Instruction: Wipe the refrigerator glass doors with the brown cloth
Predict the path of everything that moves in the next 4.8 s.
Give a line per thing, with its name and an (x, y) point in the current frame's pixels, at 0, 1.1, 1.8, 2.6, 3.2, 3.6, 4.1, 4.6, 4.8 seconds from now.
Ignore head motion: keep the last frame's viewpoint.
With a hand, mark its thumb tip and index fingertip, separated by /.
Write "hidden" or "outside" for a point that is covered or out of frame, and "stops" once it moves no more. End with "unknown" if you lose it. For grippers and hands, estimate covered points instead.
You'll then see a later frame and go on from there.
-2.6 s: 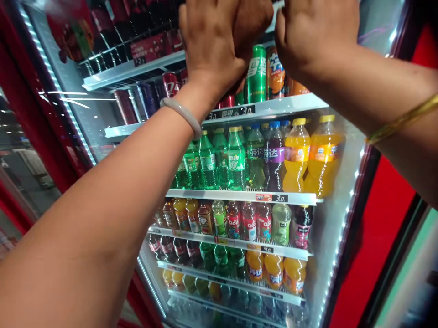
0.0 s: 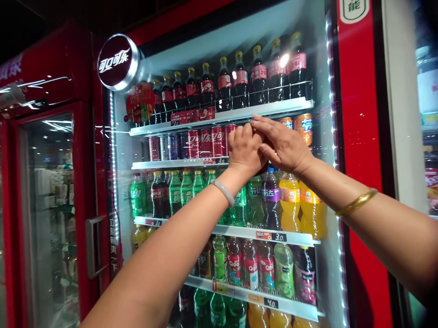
brown cloth: (265, 150) (293, 132) (291, 163) (289, 173) (285, 187) (281, 206) (273, 203) (273, 211) (272, 211)
left hand: (266, 142)/(261, 132) (263, 158)/(253, 136) (262, 172)/(256, 148) (262, 189)/(255, 165) (262, 195)/(256, 170) (261, 195)/(256, 171) (257, 194)/(254, 171) (256, 201)/(254, 179) (256, 202)/(255, 179)
right hand: (260, 143)/(252, 118) (285, 136)/(289, 133) (279, 162)/(282, 152) (281, 175)/(283, 166) (281, 188)/(282, 179) (280, 201)/(278, 197) (271, 203)/(267, 199) (270, 207)/(268, 202) (272, 209)/(270, 203)

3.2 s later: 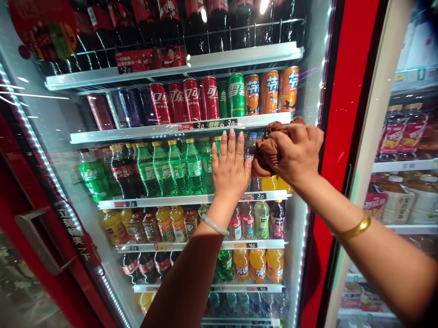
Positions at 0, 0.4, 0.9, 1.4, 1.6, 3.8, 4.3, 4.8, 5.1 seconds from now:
brown cloth: (271, 149) (266, 168) (259, 167) (259, 173) (258, 174) (256, 229) (242, 202) (210, 168) (201, 204)
left hand: (247, 159)/(242, 132) (246, 160)/(242, 133) (242, 159)/(241, 133) (242, 167)/(241, 142) (242, 167)/(241, 143) (247, 191)/(242, 168) (227, 187)/(229, 167) (195, 169)/(193, 145) (185, 179)/(183, 157)
right hand: (267, 150)/(268, 141) (266, 164)/(263, 160) (256, 166)/(253, 163) (256, 170)/(254, 166) (258, 172)/(256, 166) (257, 223)/(253, 221) (241, 198)/(237, 192) (212, 161)/(206, 154) (203, 200)/(194, 194)

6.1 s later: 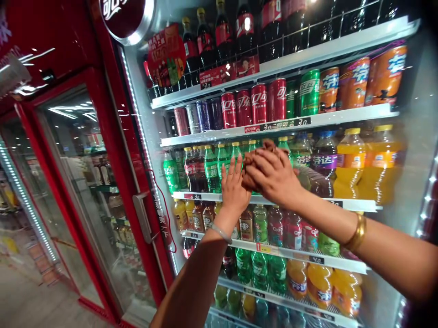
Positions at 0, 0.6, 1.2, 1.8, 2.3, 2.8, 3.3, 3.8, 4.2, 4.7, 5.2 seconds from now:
brown cloth: (255, 169) (254, 163) (255, 169) (233, 176) (222, 182) (212, 182) (202, 182) (194, 185) (181, 175) (169, 179) (159, 161)
left hand: (247, 180)/(248, 161) (246, 180)/(244, 165) (246, 182)/(245, 164) (222, 179)/(217, 160) (214, 184)/(211, 166) (208, 186)/(201, 167) (194, 175)/(188, 159) (188, 175)/(180, 160) (177, 175)/(167, 159) (166, 178)/(157, 164) (161, 164)/(150, 149)
right hand: (254, 178)/(249, 165) (256, 173)/(248, 162) (256, 176)/(249, 169) (234, 180)/(228, 173) (224, 187)/(217, 182) (213, 186)/(208, 182) (202, 186)/(196, 181) (194, 190)/(189, 186) (181, 182)/(177, 176) (169, 184)/(164, 178) (158, 163)/(153, 158)

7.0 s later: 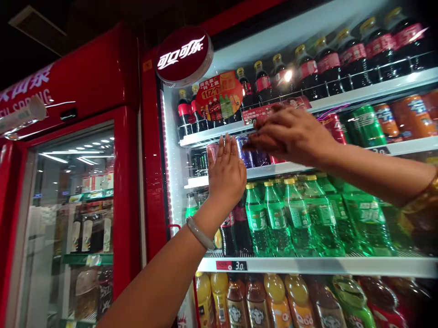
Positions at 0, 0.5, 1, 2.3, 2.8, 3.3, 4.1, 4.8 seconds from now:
brown cloth: (264, 137) (292, 138) (265, 196) hidden hidden outside outside outside
left hand: (238, 162)/(237, 137) (241, 179)/(241, 153) (232, 221)/(230, 194) outside/(226, 290) outside/(220, 292) outside/(232, 325) outside outside
right hand: (262, 151)/(258, 141) (280, 157)/(281, 142) (256, 214)/(253, 200) unknown

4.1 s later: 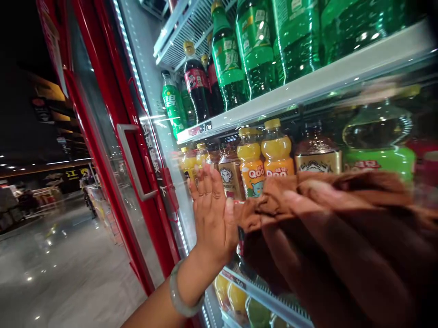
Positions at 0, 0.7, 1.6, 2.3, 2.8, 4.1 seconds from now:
brown cloth: (294, 219) (312, 221) (329, 173) (379, 238) hidden hidden
left hand: (231, 202)/(215, 171) (265, 204)/(258, 156) (276, 206)/(268, 156) (273, 206)/(262, 154) unknown
right hand: (277, 253)/(264, 243) (318, 232)/(292, 205) (326, 196)/(325, 162) (390, 245)/(379, 207) unknown

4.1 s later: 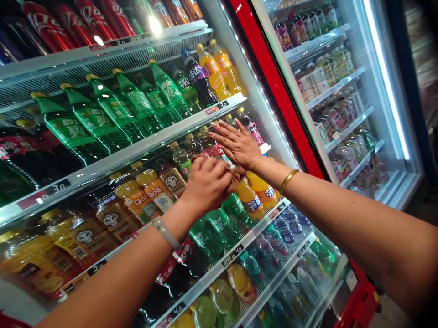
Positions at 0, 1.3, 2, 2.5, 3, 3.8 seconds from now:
brown cloth: (231, 175) (227, 153) (250, 169) (252, 174) (254, 169) (255, 133)
left hand: (228, 180)/(226, 174) (233, 160)/(227, 148) (254, 169)/(247, 167) (255, 173)/(251, 170) (253, 166)/(253, 163) (253, 134)/(252, 127)
right hand: (222, 146)/(208, 134) (229, 137)/(218, 123) (236, 135)/(224, 121) (244, 124)/(237, 110) (244, 127)/(236, 112) (252, 130)/(243, 115)

